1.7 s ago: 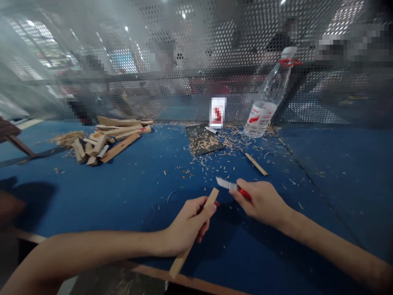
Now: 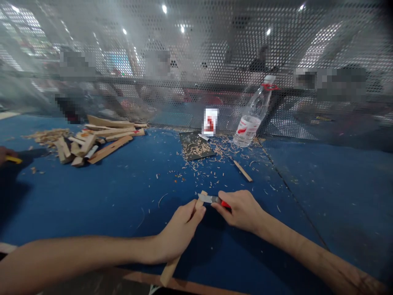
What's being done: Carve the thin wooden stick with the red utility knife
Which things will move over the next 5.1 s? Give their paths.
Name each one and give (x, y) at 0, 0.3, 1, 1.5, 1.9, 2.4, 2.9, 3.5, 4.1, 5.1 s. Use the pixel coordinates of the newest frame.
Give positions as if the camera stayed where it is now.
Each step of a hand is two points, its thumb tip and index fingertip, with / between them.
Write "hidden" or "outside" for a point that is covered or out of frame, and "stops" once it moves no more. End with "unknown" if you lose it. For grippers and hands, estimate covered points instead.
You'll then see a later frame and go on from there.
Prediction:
red utility knife: (218, 201) (219, 196) (223, 189) (224, 190) (222, 189) (223, 189) (223, 189) (227, 207) (223, 212) (224, 212)
left hand: (207, 205)/(201, 218) (207, 200)/(202, 214) (202, 197)/(201, 218) (208, 207)/(207, 198) (213, 209)/(212, 193) (211, 212)/(212, 195) (213, 220)/(211, 207) (211, 208)/(209, 209) (213, 208)/(208, 214) (208, 213)/(209, 217)
right hand: (211, 203)/(222, 206) (212, 198)/(221, 201) (218, 191)/(226, 197) (219, 190)/(227, 196) (219, 189)/(226, 193) (218, 189)/(226, 194) (218, 189)/(226, 194) (223, 209)/(234, 219) (218, 213)/(227, 222) (219, 216)/(227, 223)

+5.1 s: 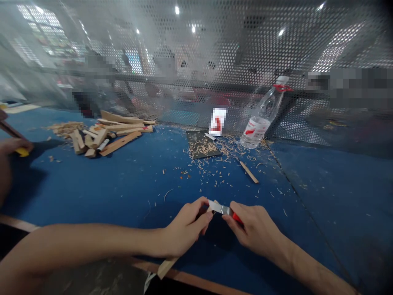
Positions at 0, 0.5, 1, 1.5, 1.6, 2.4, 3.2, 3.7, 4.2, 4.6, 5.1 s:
thin wooden stick: (189, 238) (188, 239) (187, 237) (186, 241) (187, 239) (188, 239) (185, 243) (187, 244) (185, 220) (184, 205) (183, 206)
red utility knife: (228, 211) (227, 213) (228, 207) (246, 185) (241, 192) (227, 213) (245, 192) (226, 215) (249, 179) (249, 181) (249, 183)
left hand: (213, 210)/(214, 215) (213, 208)/(211, 216) (213, 205)/(212, 213) (211, 208)/(211, 217) (211, 206)/(212, 216) (216, 216)/(215, 218) (218, 217)/(209, 221) (215, 218)/(214, 217) unknown
right hand: (224, 215)/(231, 222) (224, 215)/(231, 223) (225, 210)/(232, 215) (240, 185)/(248, 196) (235, 191)/(244, 202) (223, 214)/(230, 221) (238, 192)/(247, 205) (222, 216)/(231, 226) (243, 181)/(247, 191) (245, 182)/(251, 192) (244, 184)/(255, 194)

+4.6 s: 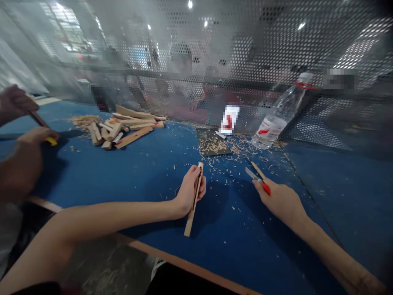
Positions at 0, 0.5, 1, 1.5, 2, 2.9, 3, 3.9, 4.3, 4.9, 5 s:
thin wooden stick: (195, 199) (195, 201) (201, 207) (207, 213) (211, 212) (208, 220) (208, 220) (208, 222) stops
red utility knife: (260, 181) (260, 183) (259, 182) (255, 190) (238, 208) (264, 182) (260, 183) (237, 209) (238, 208) (244, 197) (257, 186)
left hand: (203, 162)/(199, 175) (202, 163)/(202, 178) (217, 183)/(212, 188) (229, 204)/(213, 214) (232, 211)/(223, 210) (228, 213)/(217, 220) (229, 213)/(218, 220) (227, 216)/(224, 220) (228, 215)/(217, 223) (228, 210)/(218, 219) (228, 213)/(216, 222)
right hand: (255, 182)/(262, 193) (254, 184)/(266, 194) (254, 184)/(264, 195) (248, 189)/(254, 198) (234, 210)/(243, 221) (257, 183)/(261, 193) (255, 185)/(259, 195) (232, 210)/(236, 218) (235, 209)/(239, 215) (242, 195)/(248, 203) (249, 188)/(255, 200)

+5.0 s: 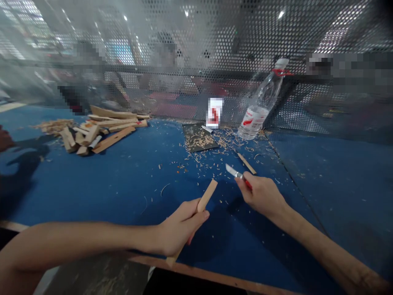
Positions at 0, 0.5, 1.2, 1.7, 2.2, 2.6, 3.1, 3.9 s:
thin wooden stick: (193, 223) (193, 222) (192, 224) (193, 225) (194, 232) (194, 230) (192, 228) (191, 232)
red utility knife: (241, 178) (220, 206) (234, 185) (222, 207) (243, 179) (227, 205) (227, 199) (242, 179)
left hand: (213, 210)/(202, 220) (214, 209)/(206, 219) (210, 212)/(203, 220) (213, 212)/(205, 223) (213, 218)/(202, 229) (214, 217)/(205, 226) (212, 216)/(204, 225) (211, 214)/(203, 228)
right hand: (234, 181)/(241, 192) (217, 207)/(224, 216) (230, 188)/(237, 197) (218, 209)/(226, 216) (236, 181)/(245, 192) (222, 206)/(230, 215) (224, 202)/(231, 207) (236, 180)/(245, 190)

